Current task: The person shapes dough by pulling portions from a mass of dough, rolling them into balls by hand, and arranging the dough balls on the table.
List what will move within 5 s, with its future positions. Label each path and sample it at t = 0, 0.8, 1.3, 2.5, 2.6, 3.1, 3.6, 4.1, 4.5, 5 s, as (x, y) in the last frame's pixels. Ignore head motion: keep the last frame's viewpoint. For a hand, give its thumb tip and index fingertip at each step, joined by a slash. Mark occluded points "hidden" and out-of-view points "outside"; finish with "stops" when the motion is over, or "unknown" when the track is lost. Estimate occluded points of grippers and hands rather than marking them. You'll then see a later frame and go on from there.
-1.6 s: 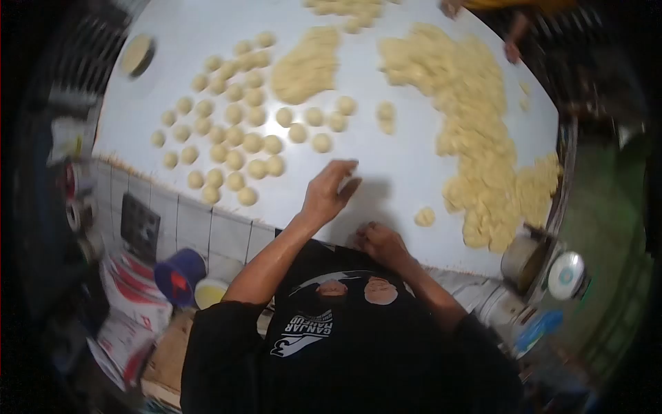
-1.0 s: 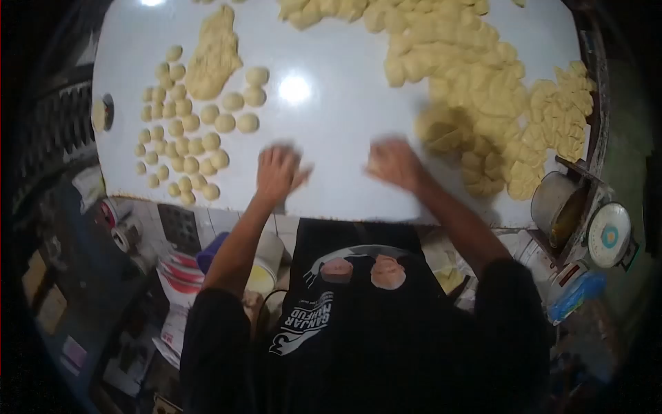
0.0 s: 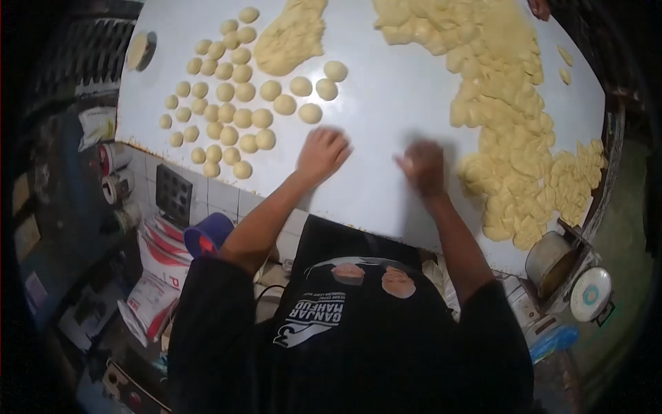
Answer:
large smooth dough lump: (290, 39) (290, 39) (290, 39) (290, 39) (290, 39) (290, 39) (290, 39) (295, 35) (408, 81) (416, 93)
dough ball: (419, 164) (371, 144) (411, 172) (344, 50) stops
dough ball: (326, 149) (324, 164) (324, 172) (344, 169) (343, 163) (389, 140) (330, 137) stops
left hand: (349, 157)/(344, 148) (283, 41)/(281, 39) (344, 177)/(340, 168) (356, 183)/(365, 169) (332, 171)/(331, 149) (319, 193)/(320, 179) (274, 174)/(269, 159) (280, 34)/(282, 17) (402, 94)/(399, 67) (439, 136)/(446, 102)
right hand: (393, 175)/(401, 170) (358, 145)/(365, 141) (389, 176)/(400, 173) (331, 62)/(349, 43) (341, 112)/(349, 94) (366, 144)/(376, 140) (326, 141)/(328, 121) (281, 16)/(292, 8) (411, 71)/(410, 53) (474, 168)/(473, 164)

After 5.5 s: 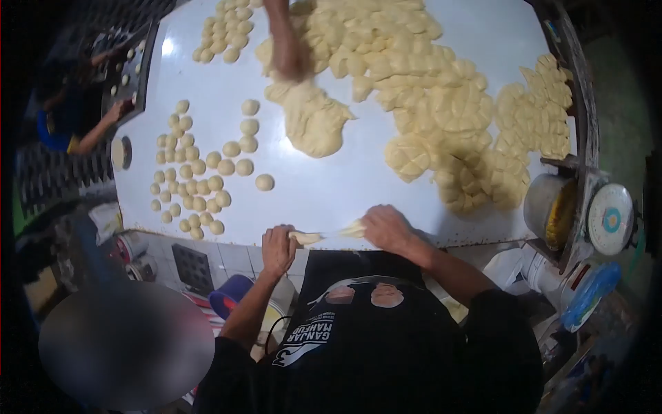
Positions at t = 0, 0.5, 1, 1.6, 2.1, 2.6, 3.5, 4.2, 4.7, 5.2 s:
dough ball: (302, 238) (329, 211) (301, 222) (308, 219) (330, 206) (299, 212) (220, 130) stops
dough ball: (358, 228) (350, 189) (370, 209) (377, 198) (363, 194) (370, 187) hidden hidden hidden hidden
dough ball: hidden hidden hidden hidden hidden hidden hidden (378, 245) (328, 202) (336, 228)
dough ball: hidden hidden hidden hidden hidden hidden hidden (305, 207) (282, 214) (265, 236)
small dough piece: hidden hidden hidden hidden hidden hidden hidden (384, 196) (377, 209) (377, 209)
left hand: (293, 230)/(291, 219) (326, 214)/(321, 209) (313, 229)/(312, 223) (324, 221)/(317, 217) (340, 204)/(334, 198) (313, 213)/(304, 201) (296, 156)/(287, 133) (292, 209)/(296, 199) (301, 213)/(294, 205) (280, 235)/(275, 227)
right hand: (370, 218)/(370, 214) (332, 208)/(339, 201) (356, 212)/(364, 207) (361, 212)/(366, 203) (346, 194)/(354, 190) (357, 190)/(356, 183) (310, 234)/(314, 226) (387, 249)/(383, 249) (305, 201)/(308, 195) (305, 218)/(313, 213)

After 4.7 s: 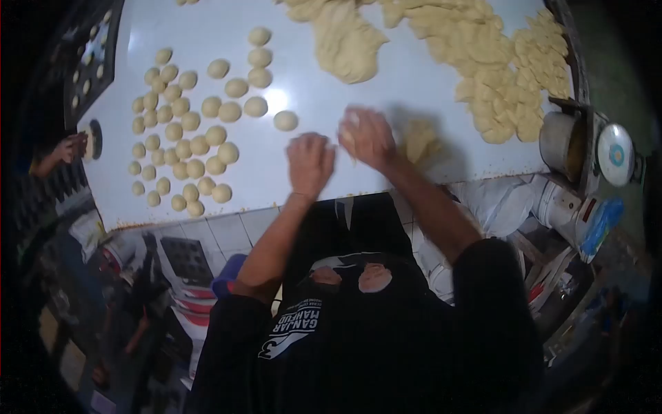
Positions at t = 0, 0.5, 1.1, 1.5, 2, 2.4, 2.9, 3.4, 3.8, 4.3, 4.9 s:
dough ball: (358, 140) (369, 169) (366, 159) (378, 136) (274, 35) (234, 43) stops
dough ball: (311, 157) (290, 190) (314, 185) (292, 174) (315, 155) (287, 122) (291, 182) (277, 152) (205, 90) (193, 53) (193, 53)
dough ball: hidden hidden hidden hidden hidden hidden (339, 131) (357, 112) (204, 16) (297, 90) (317, 124)
left hand: (335, 153)/(328, 142) (310, 184)/(303, 176) (337, 183)/(330, 177) (313, 169)/(307, 162) (328, 161)/(329, 150) (297, 181)/(285, 156) (309, 183)/(303, 173) (296, 153)/(286, 145) (187, 87)/(181, 81) (222, 132)/(205, 108) (278, 196)/(275, 178)
right hand: (342, 135)/(347, 127) (338, 159)/(349, 151) (343, 164)/(350, 159) (354, 143)/(363, 137) (222, 48)/(233, 19) (348, 161)/(348, 148) (319, 133)/(331, 127) (348, 116)/(351, 110) (197, 28)/(202, 8) (280, 94)/(279, 85) (294, 123)/(300, 111)

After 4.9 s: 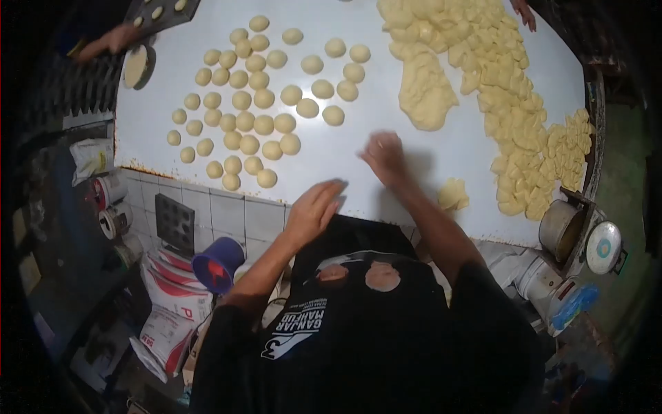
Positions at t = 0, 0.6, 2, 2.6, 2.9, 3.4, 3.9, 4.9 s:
small dough piece: (452, 194) (452, 194) (452, 194) (451, 194) (465, 192) (444, 195) (436, 178) hidden
dough ball: hidden hidden hidden hidden (391, 179) (357, 176) (393, 181) (377, 162)
left hand: (335, 203)/(340, 186) (321, 232)/(321, 220) (382, 179)/(391, 161) (423, 188)/(427, 177) (384, 183)/(393, 170) (371, 187)/(370, 183) (407, 185)/(404, 178) (395, 168)/(394, 155)
right hand: (360, 143)/(371, 135) (358, 156)/(361, 147) (483, 156)/(485, 159) (456, 203)/(462, 191) (465, 199)/(473, 188) (427, 194)/(440, 188) (421, 179)/(434, 175) (423, 138)/(422, 111)

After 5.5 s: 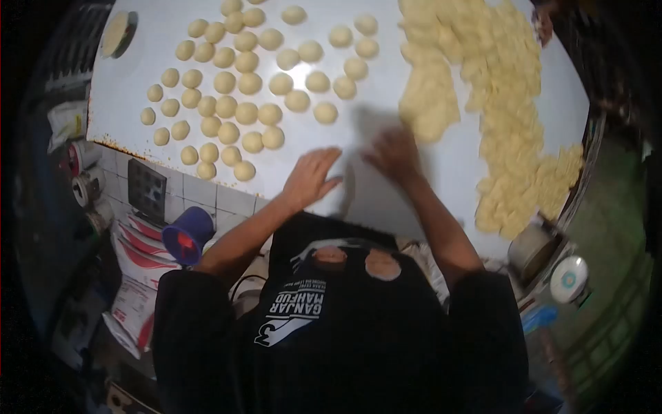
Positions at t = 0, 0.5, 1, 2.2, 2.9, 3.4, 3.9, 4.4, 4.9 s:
dough ball: (389, 151) (399, 186) (370, 184) hidden hidden hidden hidden hidden hidden
dough ball: hidden hidden hidden hidden (369, 175) (354, 199) (354, 149) (356, 188) (339, 171)
dough ball: hidden hidden hidden hidden (428, 200) (395, 210) (424, 183) (416, 204) (425, 150)
left hand: (335, 180)/(336, 150) (344, 179)/(340, 153) (342, 183)/(339, 157) (482, 112)/(486, 105) (387, 159)/(381, 143) (370, 200)/(370, 190) (367, 178)/(365, 170) (372, 189)/(373, 182) (344, 178)/(356, 166)
right hand: (365, 157)/(376, 149) (378, 188)/(388, 183) (364, 172)/(366, 150) (492, 171)/(495, 168) (429, 183)/(437, 183) (378, 199)/(390, 199) (403, 179)/(416, 177) (398, 204)/(409, 200) (418, 159)/(430, 129)

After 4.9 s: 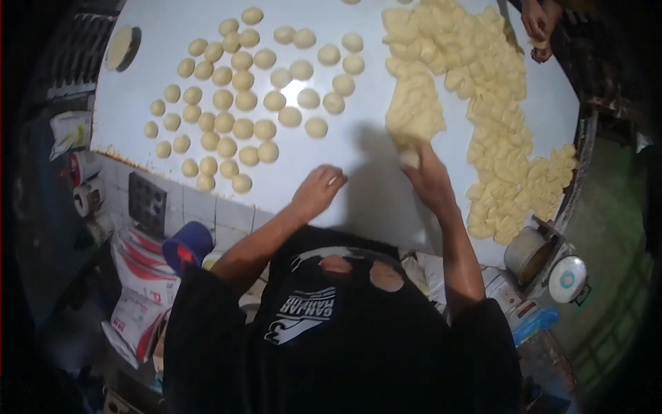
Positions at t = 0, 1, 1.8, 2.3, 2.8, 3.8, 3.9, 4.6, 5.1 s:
dough strip: hidden hidden hidden hidden hidden (439, 213) (439, 256) (381, 206) (412, 219)
left hand: (335, 189)/(345, 177) (392, 192)/(394, 187) (460, 77)/(460, 79) (446, 122)/(441, 118) (351, 176)/(346, 164) (437, 181)/(453, 178) (463, 175)/(477, 170) (358, 217)/(360, 210) (338, 189)/(336, 182)
right hand: (403, 167)/(414, 139) (398, 222)/(397, 210) (461, 107)/(467, 91) (459, 129)/(459, 115) (449, 42)/(454, 37) (432, 247)/(436, 245) (428, 262)/(432, 260) (365, 198)/(379, 197) (398, 209)/(410, 208)

